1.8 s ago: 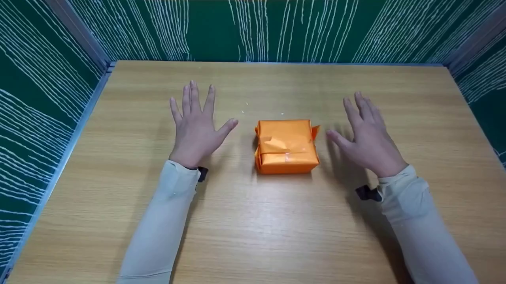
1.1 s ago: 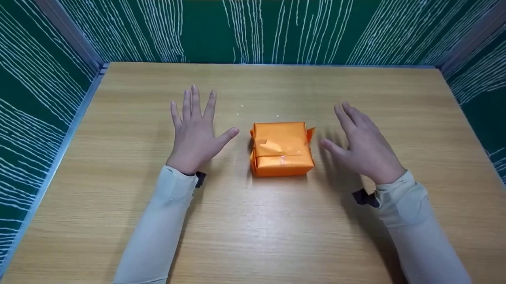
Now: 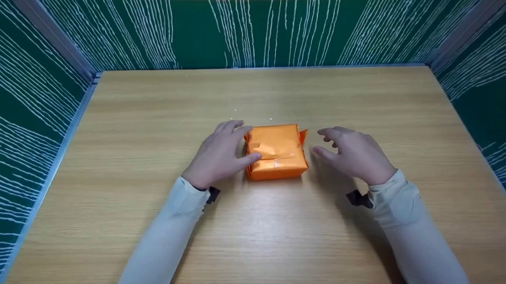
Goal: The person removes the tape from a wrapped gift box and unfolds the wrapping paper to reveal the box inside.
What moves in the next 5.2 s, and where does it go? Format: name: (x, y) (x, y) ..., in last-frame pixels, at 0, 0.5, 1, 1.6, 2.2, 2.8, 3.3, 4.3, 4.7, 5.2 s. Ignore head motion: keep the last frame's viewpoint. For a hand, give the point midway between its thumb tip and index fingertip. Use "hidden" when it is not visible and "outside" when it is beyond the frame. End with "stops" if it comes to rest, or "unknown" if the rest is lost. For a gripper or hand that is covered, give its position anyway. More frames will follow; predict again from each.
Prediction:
left hand: (267, 140) (289, 155) stops
right hand: (326, 141) (323, 146) (316, 144) (309, 146) (306, 152) (309, 152) (307, 152) (306, 144) (309, 143) (313, 142)

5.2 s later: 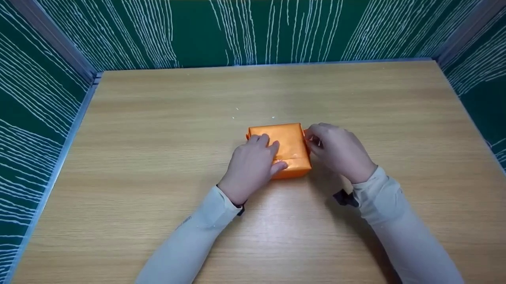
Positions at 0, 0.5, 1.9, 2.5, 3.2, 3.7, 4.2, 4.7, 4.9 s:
left hand: (292, 155) (292, 155) (279, 145) (270, 148) (271, 147) (270, 145) stops
right hand: (317, 140) (327, 141) (296, 164) stops

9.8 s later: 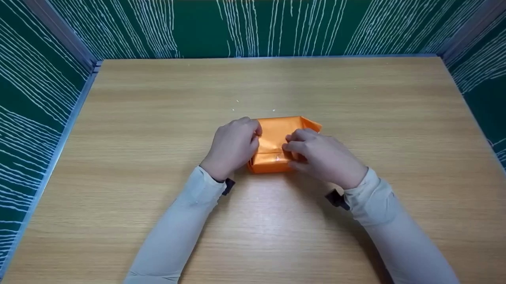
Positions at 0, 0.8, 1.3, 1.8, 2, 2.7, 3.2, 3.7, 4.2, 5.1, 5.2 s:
left hand: (267, 134) (256, 133) (244, 135) (267, 128) (283, 141) (283, 150) (282, 151) (282, 149) (284, 152) stops
right hand: (296, 158) (296, 158) (296, 157) (296, 157) (296, 157) (296, 156) (296, 158) (296, 156) (284, 162) stops

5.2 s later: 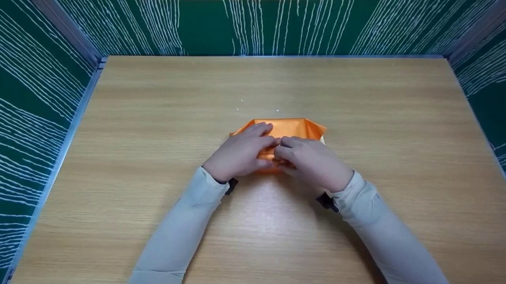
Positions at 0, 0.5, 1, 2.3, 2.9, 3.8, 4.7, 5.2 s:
right hand: (288, 165) (289, 163) (290, 164) (293, 161) (291, 161) (293, 158) (307, 150) (309, 155)

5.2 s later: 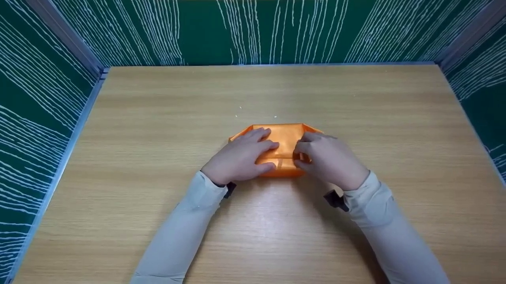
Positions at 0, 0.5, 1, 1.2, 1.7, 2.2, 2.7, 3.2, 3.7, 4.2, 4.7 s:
orange wrapping paper: (279, 151) (279, 150) (279, 150) (279, 150) (279, 150) (280, 149) (279, 149) (278, 146) (282, 145) (276, 134) (275, 132)
left hand: (287, 155) (286, 154) (286, 154) (286, 154) (286, 153) (280, 159) (282, 147) (283, 144) (291, 140) (277, 113) (264, 122)
right hand: (306, 158) (305, 158) (303, 165) (304, 167) (307, 168) (310, 168) (307, 169) (306, 162) stops

